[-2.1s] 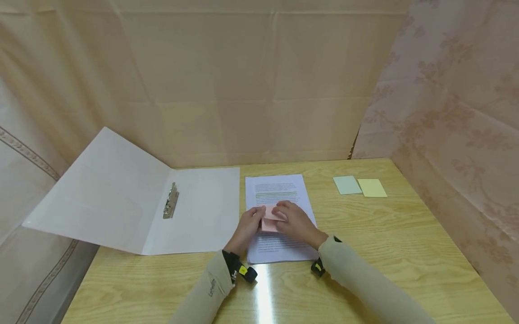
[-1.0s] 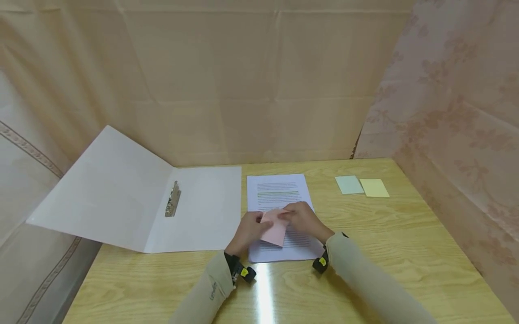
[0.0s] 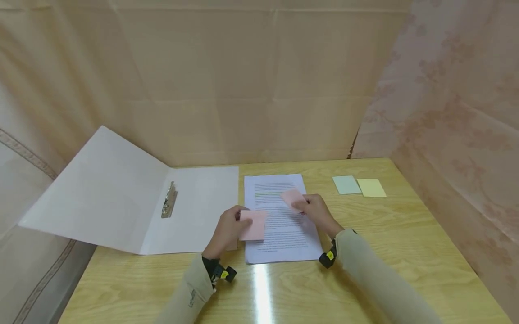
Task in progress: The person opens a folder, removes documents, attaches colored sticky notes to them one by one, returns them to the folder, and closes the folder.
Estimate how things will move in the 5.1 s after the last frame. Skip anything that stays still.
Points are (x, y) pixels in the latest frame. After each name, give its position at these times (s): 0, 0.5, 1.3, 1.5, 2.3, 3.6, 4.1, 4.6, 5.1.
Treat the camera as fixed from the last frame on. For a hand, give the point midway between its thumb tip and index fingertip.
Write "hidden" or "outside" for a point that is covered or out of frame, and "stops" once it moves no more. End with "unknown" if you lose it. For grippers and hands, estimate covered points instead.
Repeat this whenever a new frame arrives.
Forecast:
pink sticky note pad: (252, 225) (239, 234) (212, 256) (205, 261) (166, 273) (163, 279) stops
single pink sticky note: (293, 200) (291, 201) (291, 204) (291, 204) (291, 203) (286, 203) (283, 205) (279, 206) (277, 209)
left hand: (251, 217) (240, 224) (214, 245) (208, 249) (168, 261) (206, 222) (222, 214) (238, 212) (255, 214)
right hand: (295, 206) (296, 209) (298, 212) (300, 212) (299, 211) (292, 205) (290, 207) (286, 208) (284, 212)

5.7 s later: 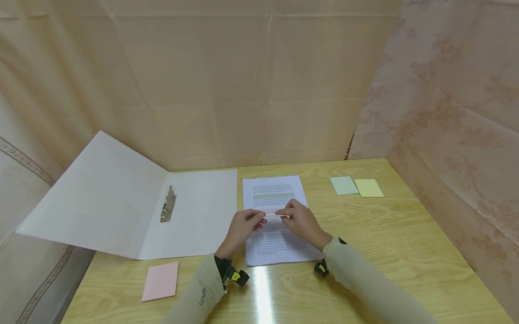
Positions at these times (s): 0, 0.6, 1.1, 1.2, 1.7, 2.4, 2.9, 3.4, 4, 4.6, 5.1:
single pink sticky note: (273, 214) (272, 218) (271, 220) (270, 220) (268, 222) (263, 231) (263, 233) (263, 234) (260, 233) stops
left hand: (265, 214) (265, 216) (262, 217) (262, 217) (259, 219) (256, 229) (256, 232) (256, 231) (258, 228) (254, 236) (253, 237)
right hand: (279, 215) (274, 222) (278, 216) (279, 215) (275, 218) (271, 227) (271, 228) (271, 229) (261, 233) (270, 230) (262, 231)

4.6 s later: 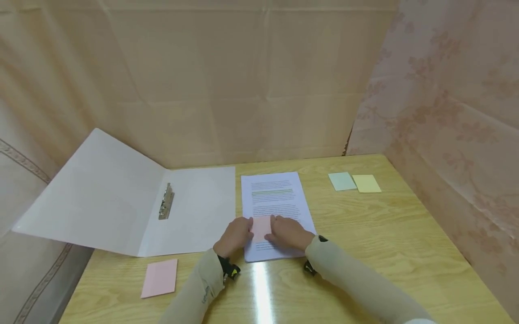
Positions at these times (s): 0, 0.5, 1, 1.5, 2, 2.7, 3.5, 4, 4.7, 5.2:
left hand: (252, 232) (251, 234) (253, 236) (255, 231) (254, 228) (249, 222) (247, 221) (248, 222) stops
right hand: (269, 227) (260, 228) (271, 226) (271, 228) (272, 227) (274, 224) (281, 217) (295, 197) (320, 180) (333, 181)

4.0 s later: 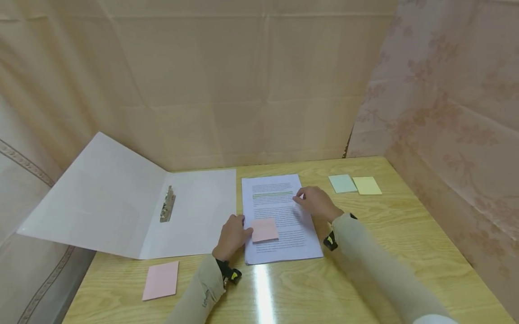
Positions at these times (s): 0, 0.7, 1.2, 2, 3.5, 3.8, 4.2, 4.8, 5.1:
green sticky note pad: (342, 184) (342, 184) (334, 179) (337, 182) (340, 185) (339, 186) (337, 187) (325, 192) (317, 194)
right hand: (296, 199) (321, 182) (334, 183) (340, 189) (346, 184) (348, 182) (345, 182) (335, 185) (326, 188)

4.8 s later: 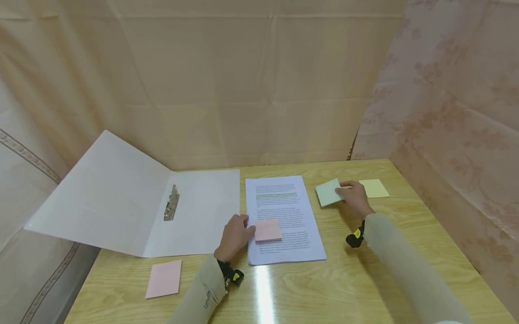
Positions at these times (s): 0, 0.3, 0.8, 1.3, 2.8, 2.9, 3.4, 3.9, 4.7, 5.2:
green sticky note pad: (328, 193) (321, 195) (308, 198) (300, 201) (277, 214) (277, 214) (275, 216) (275, 218) (276, 224) (277, 229)
left hand: (251, 229) (252, 228) (253, 224) (254, 218) (267, 213) (267, 213) (269, 211) (270, 212) (272, 210) (272, 218)
right hand: (338, 186) (330, 189) (318, 192) (311, 197) (287, 209) (286, 210) (279, 211) (273, 222) (278, 212) (280, 215)

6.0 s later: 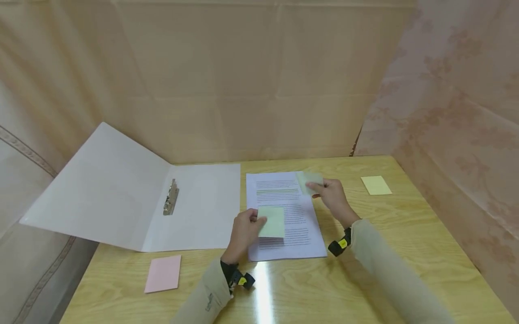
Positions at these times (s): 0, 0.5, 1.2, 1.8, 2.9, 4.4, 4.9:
green sticky note pad: (271, 222) (265, 219) (257, 222) (235, 232) (213, 265) (203, 267) (203, 267)
single green sticky note: (310, 183) (303, 196) (300, 202) (302, 203) (301, 205) stops
left hand: (265, 217) (259, 213) (251, 213) (231, 221) (204, 257) (212, 231) (227, 222)
right hand: (305, 186) (305, 202) (304, 210) stops

